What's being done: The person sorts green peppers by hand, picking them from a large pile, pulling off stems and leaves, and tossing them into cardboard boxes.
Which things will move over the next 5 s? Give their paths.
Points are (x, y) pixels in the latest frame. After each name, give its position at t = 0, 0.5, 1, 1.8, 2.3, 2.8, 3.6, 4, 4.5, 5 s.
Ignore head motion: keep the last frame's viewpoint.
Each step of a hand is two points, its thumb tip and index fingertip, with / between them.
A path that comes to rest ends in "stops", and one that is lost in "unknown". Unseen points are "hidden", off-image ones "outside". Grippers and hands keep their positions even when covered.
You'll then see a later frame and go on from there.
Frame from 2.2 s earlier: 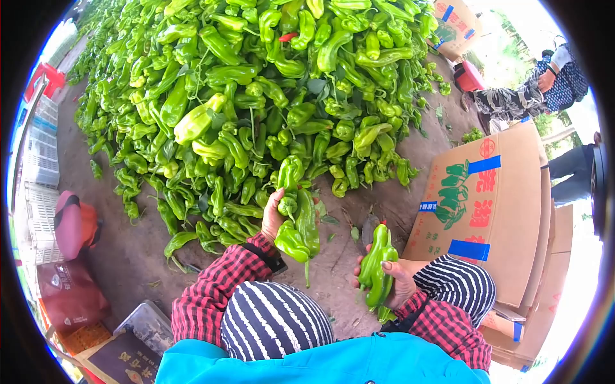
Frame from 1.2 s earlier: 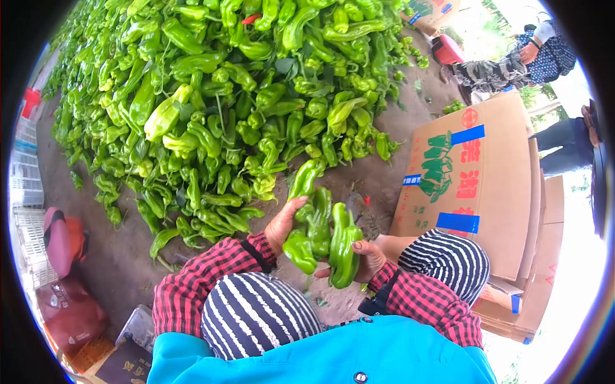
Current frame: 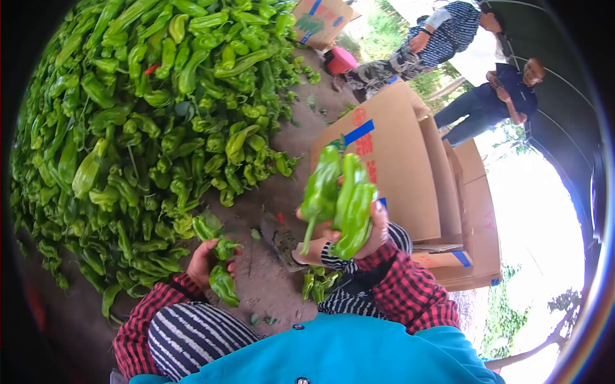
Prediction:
bunch of long green peppers: (344, 200) (457, 167) hidden hidden hidden hidden hidden hidden hidden hidden
handful of green peppers: (220, 259) (225, 259) (236, 243) (205, 226) (256, 245) (253, 245) (249, 245) (250, 248) (241, 281) (307, 225)
stubby green pepper: (173, 140) (173, 140) (173, 140) (173, 140) (173, 140) (171, 144) (166, 188) (179, 208) (221, 258) hidden
left hand: (215, 239)/(229, 240) (227, 243)/(233, 245) (239, 227)/(239, 222) (214, 231)/(204, 226) (199, 195)/(196, 172) (168, 177)/(162, 151) (155, 210)/(153, 208) (166, 224)/(164, 219) (217, 252)/(216, 247) (145, 190)/(129, 184)
right hand: (381, 199)/(346, 180) (456, 165)/(466, 159) (272, 256)/(278, 213) (265, 239)/(263, 228) (258, 245)/(255, 240) (259, 241)/(252, 239) (262, 250)/(247, 235) (264, 263)/(244, 243) (264, 302)/(229, 268) (339, 247)/(296, 215)

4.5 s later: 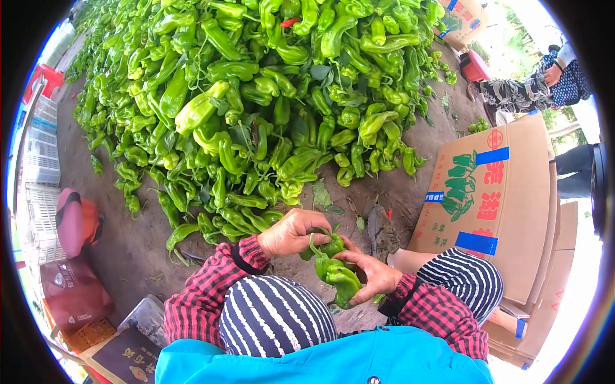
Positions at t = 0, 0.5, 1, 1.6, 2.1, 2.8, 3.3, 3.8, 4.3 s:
handful of green peppers: (338, 276) (442, 254) (573, 262) (562, 271) hidden hidden hidden hidden hidden
small green pepper: hidden hidden hidden hidden hidden (278, 150) (354, 259) (368, 301) (368, 301)
left hand: (327, 239)/(328, 232) (261, 145)/(243, 134) (240, 165)/(242, 154) (281, 199)/(281, 199) (294, 209)/(293, 207) (289, 176)/(282, 160) (331, 279)/(337, 259) (300, 198)/(300, 186) (280, 177)/(270, 175)
right hand: (351, 305)/(331, 257) (462, 290)/(433, 237) (573, 277)/(585, 249) (570, 293)/(566, 262) (558, 257)/(559, 246) (368, 266)/(361, 254) (363, 252)/(362, 247) (348, 288)/(349, 279) (344, 286)/(344, 275)

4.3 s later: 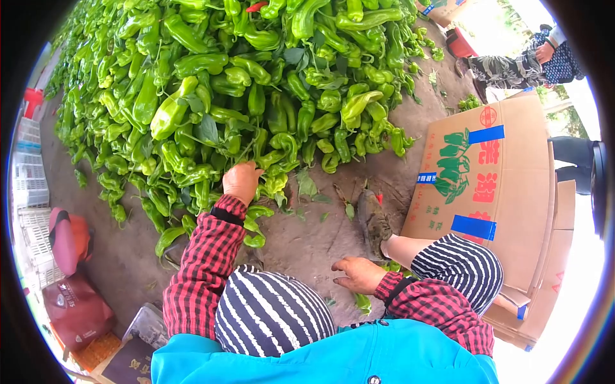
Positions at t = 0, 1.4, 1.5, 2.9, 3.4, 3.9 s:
slender green pepper: hidden (359, 236) (356, 240) hidden (557, 270) hidden
curled green pepper: hidden (308, 198) (327, 226) (583, 276) (556, 251) hidden
short dark green pepper: hidden (280, 237) (294, 253) (177, 351) outside (142, 379)
left hand: (261, 171)/(251, 170) (299, 213)/(300, 218) (317, 231)/(318, 233) (138, 297)/(136, 280) outside (114, 348)/(104, 315)
right hand: (337, 281)/(336, 269) (349, 245)/(346, 218) (347, 250)/(345, 219) unknown

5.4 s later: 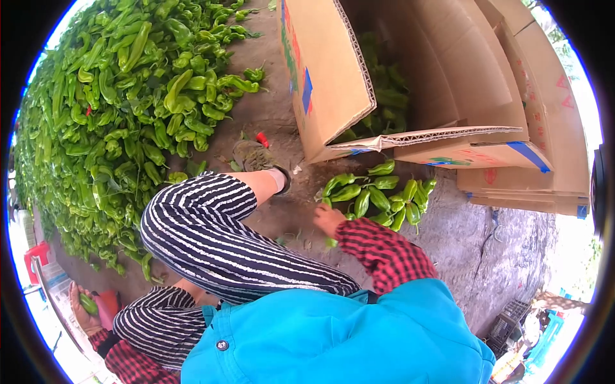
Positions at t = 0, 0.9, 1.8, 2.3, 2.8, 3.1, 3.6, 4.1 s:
small bunch of green peppers: (361, 203) (366, 209) (345, 210) (331, 198) (345, 274) (346, 297) (336, 315) outside
right hand: (322, 228)/(317, 224) (372, 198)/(361, 198) (352, 196)/(349, 190) (337, 196)/(339, 178) (367, 211)/(353, 183) (375, 197)/(351, 189) (369, 195)/(365, 204) (361, 216)/(359, 194)

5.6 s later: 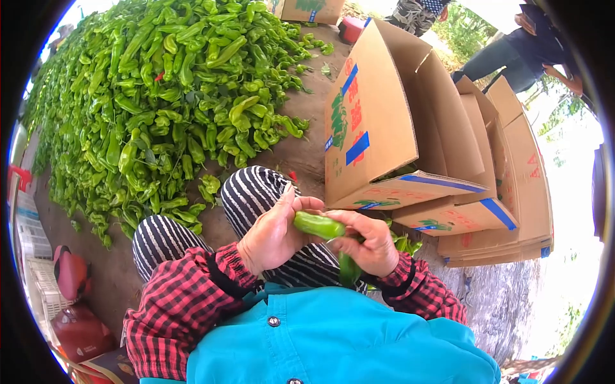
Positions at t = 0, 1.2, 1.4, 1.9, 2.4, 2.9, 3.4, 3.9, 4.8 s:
bunch of green peppers: hidden hidden hidden (150, 235) (157, 236) (223, 200) (221, 207) (201, 215) (194, 212)
left hand: (292, 188)/(319, 203) (111, 287)/(118, 287) (152, 299)/(155, 295) (153, 253)/(149, 253) (165, 239)/(154, 241) (175, 222)/(173, 211) (163, 233)/(157, 226) (197, 227)/(202, 225) (185, 217)/(200, 236)
right hand: (334, 241)/(331, 214) (568, 73)/(547, 63) unknown

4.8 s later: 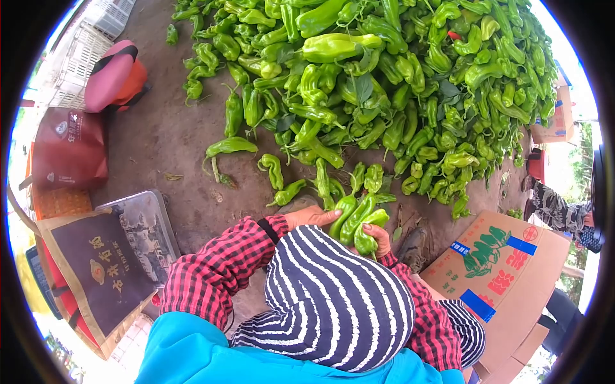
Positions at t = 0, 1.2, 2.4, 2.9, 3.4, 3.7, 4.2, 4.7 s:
bunch of green peppers: (357, 221) (565, 289) hidden hidden hidden hidden hidden hidden
large glossy green pepper: (326, 153) (326, 153) (326, 179) (374, 195) (382, 196) (380, 206) (371, 200) (364, 212)
left hand: (340, 208)/(327, 233) (289, 185)/(290, 177) (312, 202)/(302, 196) (325, 206)/(323, 194) (320, 218)/(315, 211) (324, 217)/(323, 208) (344, 213)/(349, 180) (339, 228)/(341, 184)
right hand: (365, 226)/(351, 216) (563, 313)/(568, 297) (447, 236)/(450, 214) (391, 183)/(377, 186) (396, 193)/(392, 185) (385, 225)/(392, 190) (390, 218)/(387, 178) (382, 226)/(389, 189)

